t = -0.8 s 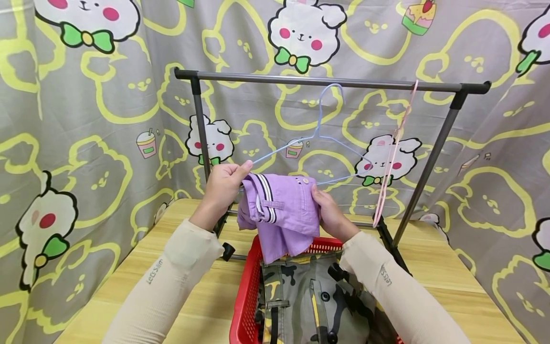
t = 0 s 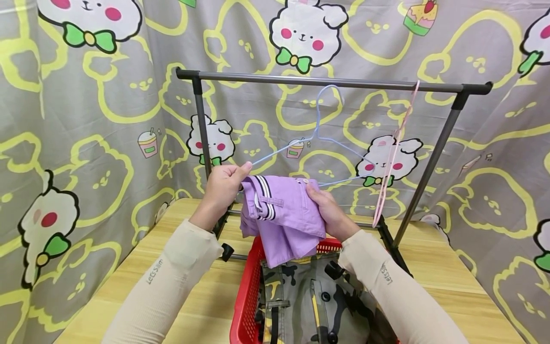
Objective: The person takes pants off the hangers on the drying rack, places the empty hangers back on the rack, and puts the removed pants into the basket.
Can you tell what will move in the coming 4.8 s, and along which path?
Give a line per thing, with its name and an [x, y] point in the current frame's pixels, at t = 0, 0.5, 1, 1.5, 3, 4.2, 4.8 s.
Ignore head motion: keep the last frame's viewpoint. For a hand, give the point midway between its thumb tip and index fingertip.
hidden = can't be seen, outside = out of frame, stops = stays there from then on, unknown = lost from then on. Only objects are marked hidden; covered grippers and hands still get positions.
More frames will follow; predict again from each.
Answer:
purple pants with striped waistband: [284, 215] [286, 214] [287, 214] [288, 213] [291, 208] [295, 204] [296, 202]
right hand: [305, 190] [306, 188] [308, 188] [308, 185] [313, 178] [321, 173] [324, 171]

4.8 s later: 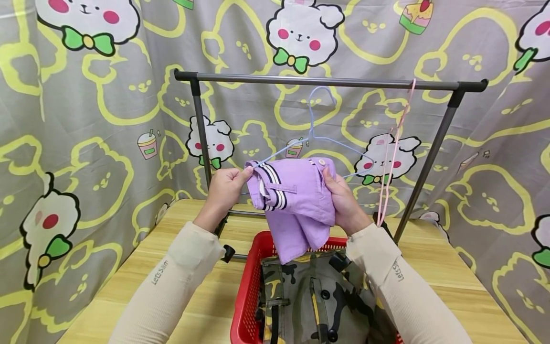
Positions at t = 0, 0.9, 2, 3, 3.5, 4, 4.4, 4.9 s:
purple pants with striped waistband: [294, 201] [297, 198] [299, 198] [306, 197] [308, 197] [309, 199] [309, 201] [309, 206]
light blue wire hanger: [311, 148] [311, 146] [309, 145] [306, 144] [302, 144] [294, 148] stops
right hand: [321, 170] [327, 167] [331, 166] [338, 164] [340, 163] [341, 167] [341, 169] [341, 173]

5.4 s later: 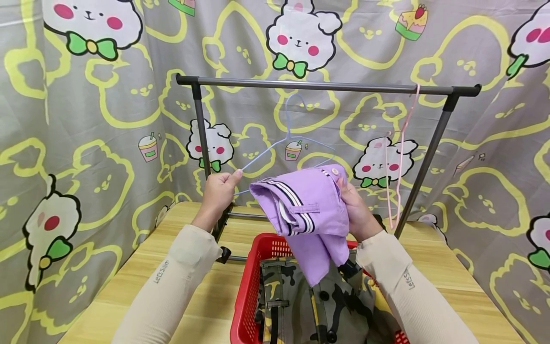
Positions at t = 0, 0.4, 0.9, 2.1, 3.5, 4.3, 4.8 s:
purple pants with striped waistband: [308, 212] [309, 220] [310, 228] [313, 245] [315, 261] [319, 270] [320, 273]
light blue wire hanger: [288, 152] [286, 151] [288, 149] [282, 138] [275, 136] [275, 141] [278, 140]
right hand: [336, 181] [333, 187] [333, 193] [328, 214] [324, 231] [327, 241] [330, 247]

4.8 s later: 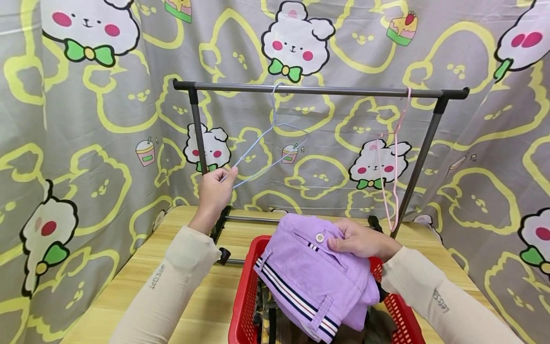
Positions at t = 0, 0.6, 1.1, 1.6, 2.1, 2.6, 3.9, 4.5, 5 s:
purple pants with striped waistband: [316, 272] [318, 273] [319, 280] [320, 286] [317, 288] [312, 289] [307, 290] stops
left hand: [234, 176] [237, 174] [235, 172] [224, 170] [209, 167] [206, 168] [207, 172] stops
right hand: [325, 246] [327, 248] [331, 256] [329, 268] [327, 269] [321, 270] [315, 269] [301, 261] [301, 268]

